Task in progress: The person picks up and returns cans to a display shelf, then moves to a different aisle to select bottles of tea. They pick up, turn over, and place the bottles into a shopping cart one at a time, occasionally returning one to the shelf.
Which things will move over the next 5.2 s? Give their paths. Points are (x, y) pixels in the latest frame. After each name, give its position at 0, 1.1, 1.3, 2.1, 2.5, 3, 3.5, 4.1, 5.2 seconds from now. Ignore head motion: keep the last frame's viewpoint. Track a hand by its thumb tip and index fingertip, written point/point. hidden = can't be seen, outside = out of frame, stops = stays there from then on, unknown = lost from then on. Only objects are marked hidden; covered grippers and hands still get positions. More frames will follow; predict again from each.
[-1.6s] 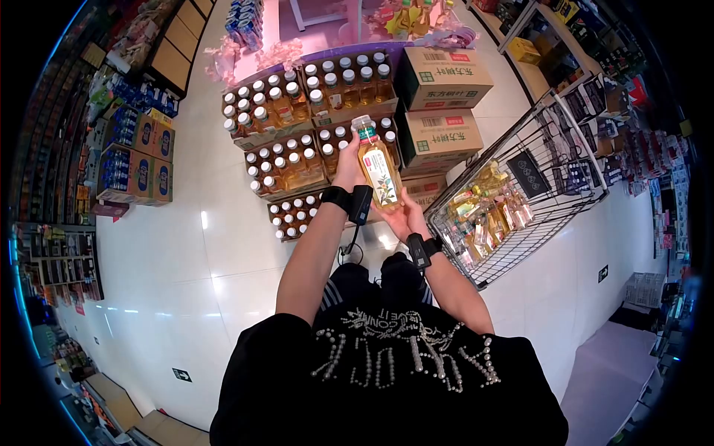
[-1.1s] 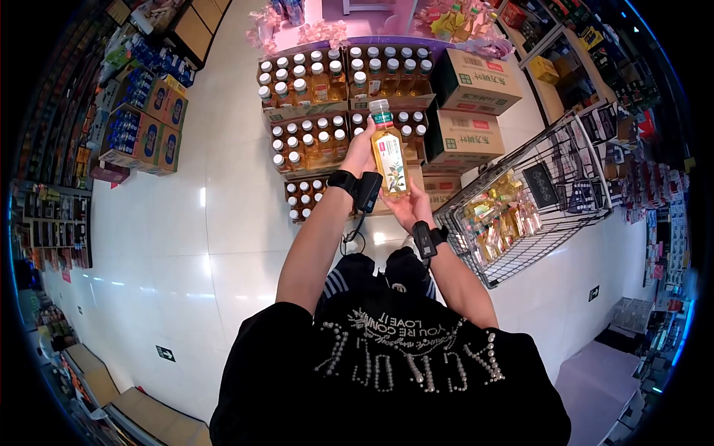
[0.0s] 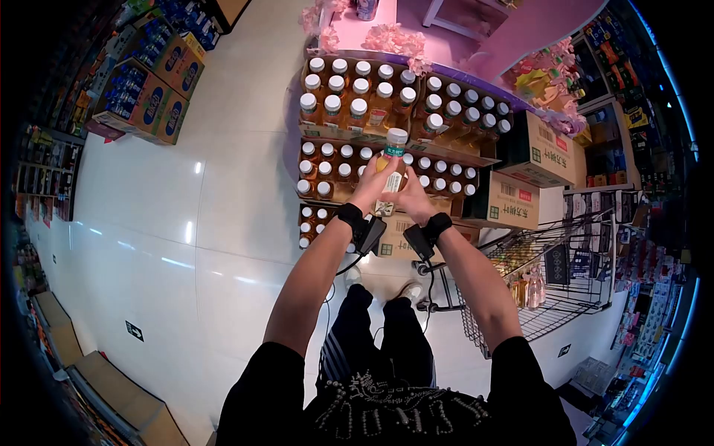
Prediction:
tea bottle with white floral label: (389, 173) (400, 108) stops
tea bottle with red-patterned label: hidden hidden hidden (494, 294) (494, 294) (495, 290) (496, 293) (502, 300) (457, 249)
left hand: (395, 155)/(391, 159) (373, 168)/(376, 163) (377, 227)/(380, 224) (496, 299)/(496, 298) (503, 296)/(502, 297) (502, 286)/(501, 286) (502, 293)/(501, 293) (507, 292)/(505, 292) (463, 247)/(483, 253)
right hand: (381, 192)/(393, 165) (396, 148)/(397, 137) (418, 229)/(414, 223) (502, 317)/(501, 313) (525, 302)/(525, 303) (527, 298)/(526, 298) (526, 300)/(521, 297) (527, 307)/(521, 304) (491, 302)/(479, 284)

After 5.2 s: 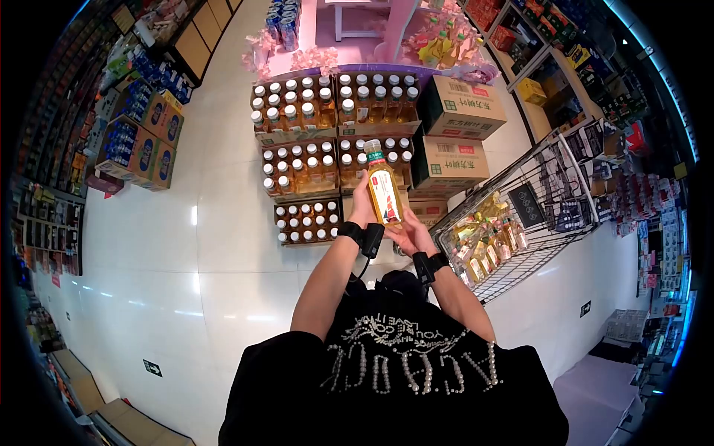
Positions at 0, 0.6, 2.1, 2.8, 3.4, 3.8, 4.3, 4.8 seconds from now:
tea bottle with red-patterned label: (383, 187) (389, 186) (380, 108) (365, 113) stops
right hand: (406, 207)/(395, 199) (409, 212)/(397, 197) (371, 122)/(375, 109) (372, 122)/(373, 111) (459, 236)/(457, 229) (480, 259)/(478, 255) (482, 270)/(486, 271) (471, 272)/(479, 266)

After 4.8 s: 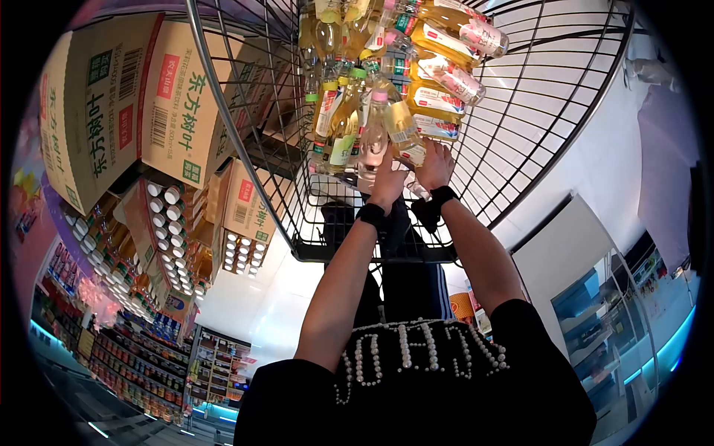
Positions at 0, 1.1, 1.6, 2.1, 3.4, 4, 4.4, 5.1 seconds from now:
tea bottle with white floral label: (402, 126) (343, 253) (223, 341) (206, 364) (162, 334) (139, 304) (132, 289) (138, 291)
left hand: (405, 168)/(395, 143) (332, 260)/(346, 256) (201, 350)/(209, 344) (193, 377)/(190, 372) (169, 348)/(158, 336) (147, 313)/(130, 309) (146, 302)/(139, 293) (217, 280)/(217, 272)
right hand: (420, 163)/(428, 136) (341, 264)/(340, 253) (240, 364)/(230, 345) (220, 381)/(219, 366) (180, 343)/(164, 331) (145, 305)/(129, 305) (140, 293)/(134, 282) (232, 283)/(225, 276)

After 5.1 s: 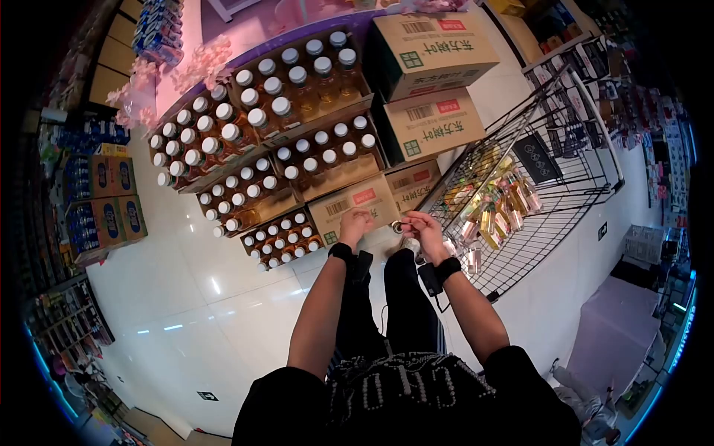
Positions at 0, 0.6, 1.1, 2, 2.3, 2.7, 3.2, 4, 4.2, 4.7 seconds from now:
tea bottle with white floral label: hidden hidden hidden hidden hidden (462, 221) (463, 219) (484, 241) (477, 236) (364, 259)
clear bottle with pink cap: hidden (488, 219) (479, 226) (469, 235) (468, 231) (476, 220) hidden hidden hidden hidden
left hand: (363, 213)/(369, 209) (482, 213)/(482, 213) (457, 228)/(454, 230) (454, 230)/(453, 235) (463, 222)/(456, 224) (465, 225)/(456, 223) (467, 225)/(458, 227) (481, 245)/(473, 242) (463, 230)/(454, 231) (346, 206)/(374, 212)
right hand: (415, 216)/(408, 209) (479, 236)/(477, 237) (489, 242)/(490, 241) (469, 244)/(469, 247) (475, 241)/(473, 238) (472, 229)/(467, 229) (466, 209)/(468, 207) (499, 229)/(487, 222) (503, 233)/(488, 226) (380, 292)/(375, 269)

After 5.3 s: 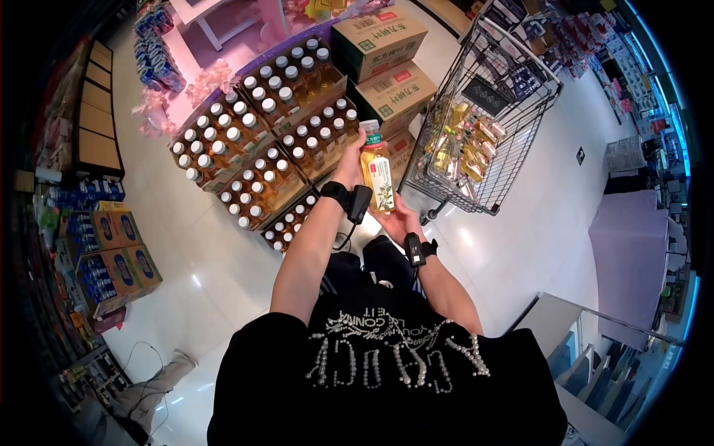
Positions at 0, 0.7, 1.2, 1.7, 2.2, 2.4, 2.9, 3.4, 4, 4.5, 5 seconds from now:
tea bottle with white floral label: (378, 171) (379, 184) (354, 201) (316, 221) (275, 200) (264, 195) (271, 203) stops
left hand: (361, 125)/(381, 135) (366, 145)/(381, 155) (336, 170)/(352, 174) (307, 201)/(315, 201) (270, 206)/(274, 201) (266, 206)/(261, 201) (276, 214)/(270, 209) (346, 221)/(347, 218) (447, 177)/(447, 176) (436, 149)/(436, 151) (425, 155)/(423, 154)
right hand: (398, 194)/(386, 183) (400, 202)/(386, 196) (379, 215)/(367, 210) (327, 225)/(325, 224) (278, 212)/(278, 196) (265, 207)/(262, 189) (279, 204)/(272, 192) (365, 189)/(361, 185) (460, 180)/(456, 177) (447, 139)/(446, 132) (441, 139)/(440, 127)

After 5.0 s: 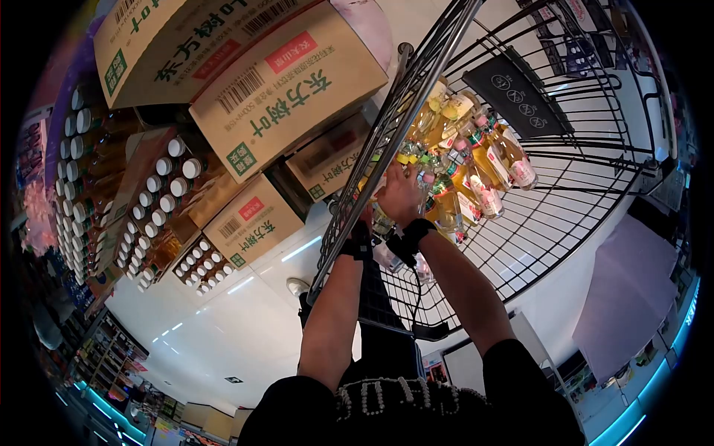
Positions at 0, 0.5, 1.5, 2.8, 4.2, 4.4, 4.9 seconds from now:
tea bottle with red-patterned label: (380, 192) (382, 195) (221, 364) (183, 362) (74, 228) (82, 209) (86, 212)
left hand: (358, 197)/(360, 187) (366, 208)/(368, 209) (173, 356)/(184, 341) (145, 336)/(159, 328) (81, 228)/(74, 205) (95, 226)/(93, 205) (168, 274)/(174, 263)
right hand: (386, 186)/(390, 156) (393, 189)/(393, 169) (271, 371)/(258, 347) (214, 369)/(204, 353) (91, 212)/(75, 193) (107, 193)/(96, 168) (185, 269)/(176, 250)

